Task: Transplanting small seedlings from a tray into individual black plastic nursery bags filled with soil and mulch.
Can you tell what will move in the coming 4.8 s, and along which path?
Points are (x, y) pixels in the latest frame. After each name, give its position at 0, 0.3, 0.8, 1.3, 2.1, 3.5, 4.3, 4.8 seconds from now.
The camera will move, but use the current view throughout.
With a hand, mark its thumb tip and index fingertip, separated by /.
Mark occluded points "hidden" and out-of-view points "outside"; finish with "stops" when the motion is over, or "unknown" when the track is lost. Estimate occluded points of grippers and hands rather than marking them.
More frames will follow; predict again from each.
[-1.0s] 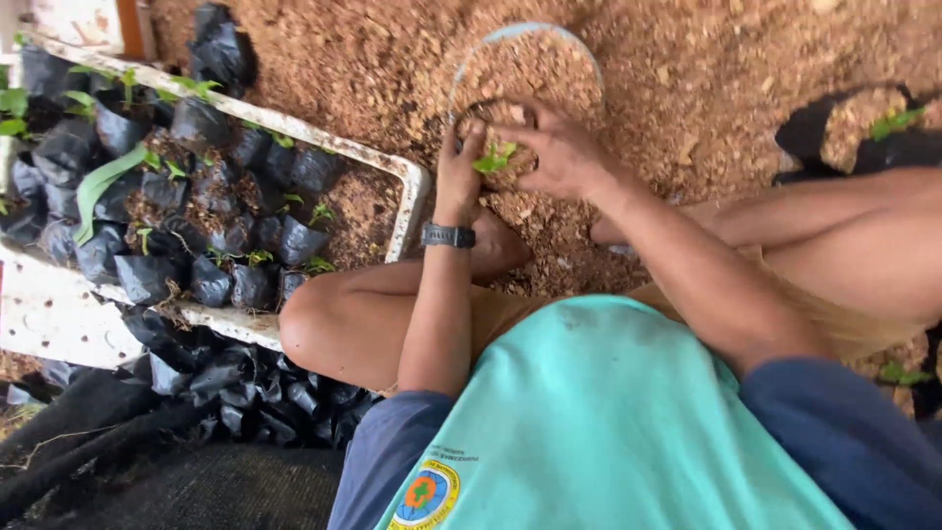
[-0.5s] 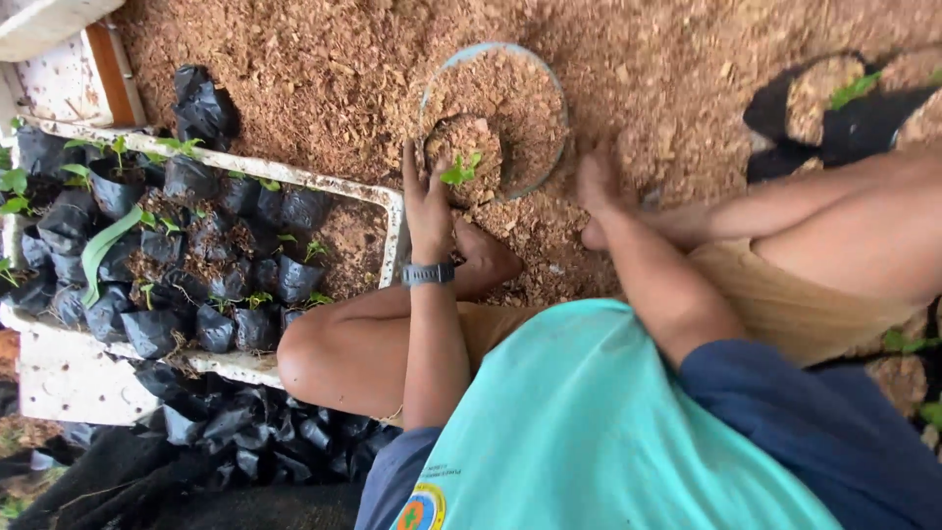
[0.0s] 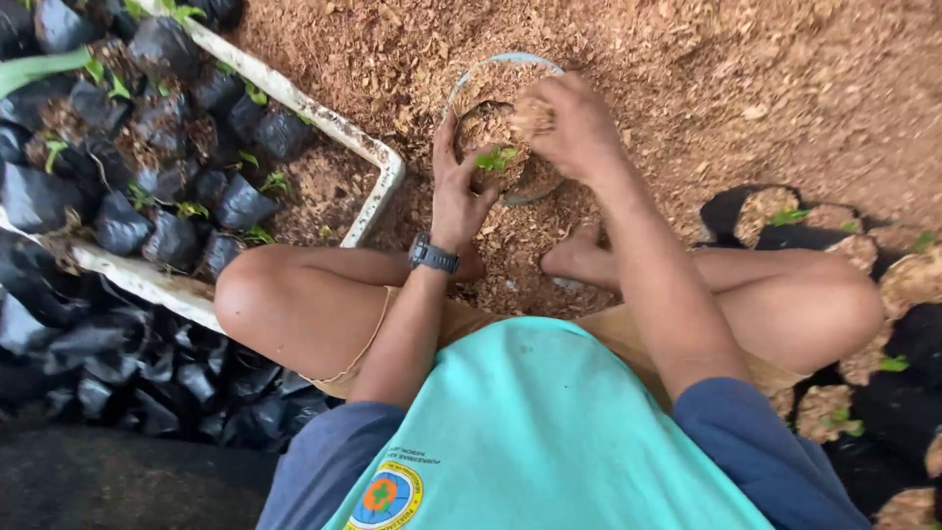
left hand: (500, 187)/(503, 150) (487, 179)/(482, 130) (509, 162)/(502, 118) (506, 150)/(494, 129) (480, 150)/(483, 108) (467, 170)/(453, 122) (482, 156)/(473, 102) (497, 168)/(485, 122)
right hand: (529, 135)/(525, 99) (538, 139)/(498, 123) (601, 164)/(595, 156) (541, 241)/(535, 230) (515, 186)/(502, 174) (545, 244)/(528, 234) (532, 117)/(486, 109) (545, 170)/(533, 138)

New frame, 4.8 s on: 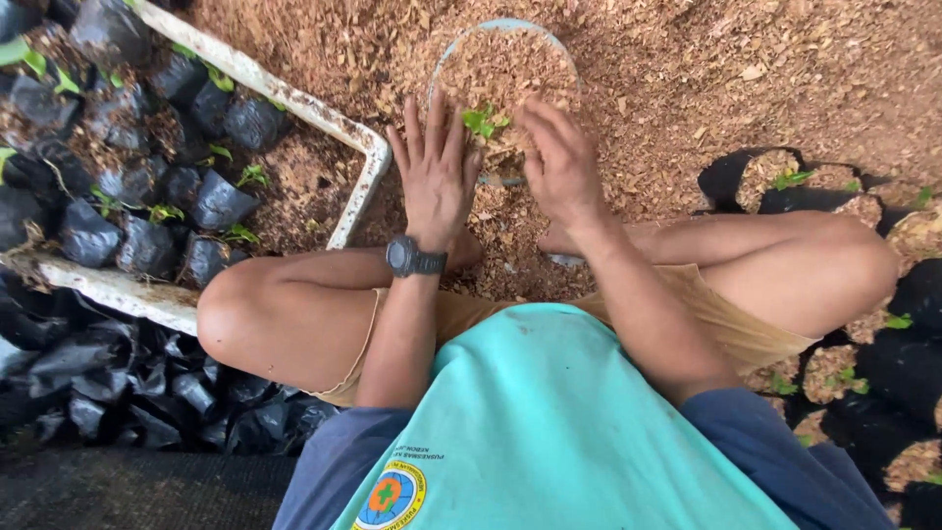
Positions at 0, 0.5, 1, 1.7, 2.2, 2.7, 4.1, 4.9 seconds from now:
black nursery bag with seedling and mulch: (490, 125) (493, 137) (489, 151) (479, 156) (490, 172) (485, 167) (483, 161) (473, 143)
left hand: (479, 150)/(462, 102) (485, 182)/(441, 78) (472, 103)/(467, 60) (470, 111)/(475, 99) (473, 128)/(476, 96) (469, 113)/(479, 109) (458, 147)/(456, 111) (447, 178)/(422, 133)
right hand: (530, 147)/(514, 115) (503, 174)/(531, 106) (501, 208)/(510, 104) (496, 192)/(491, 115) (519, 189)/(500, 133) (512, 190)/(496, 146) (498, 171)/(487, 135) (482, 172)/(489, 116)

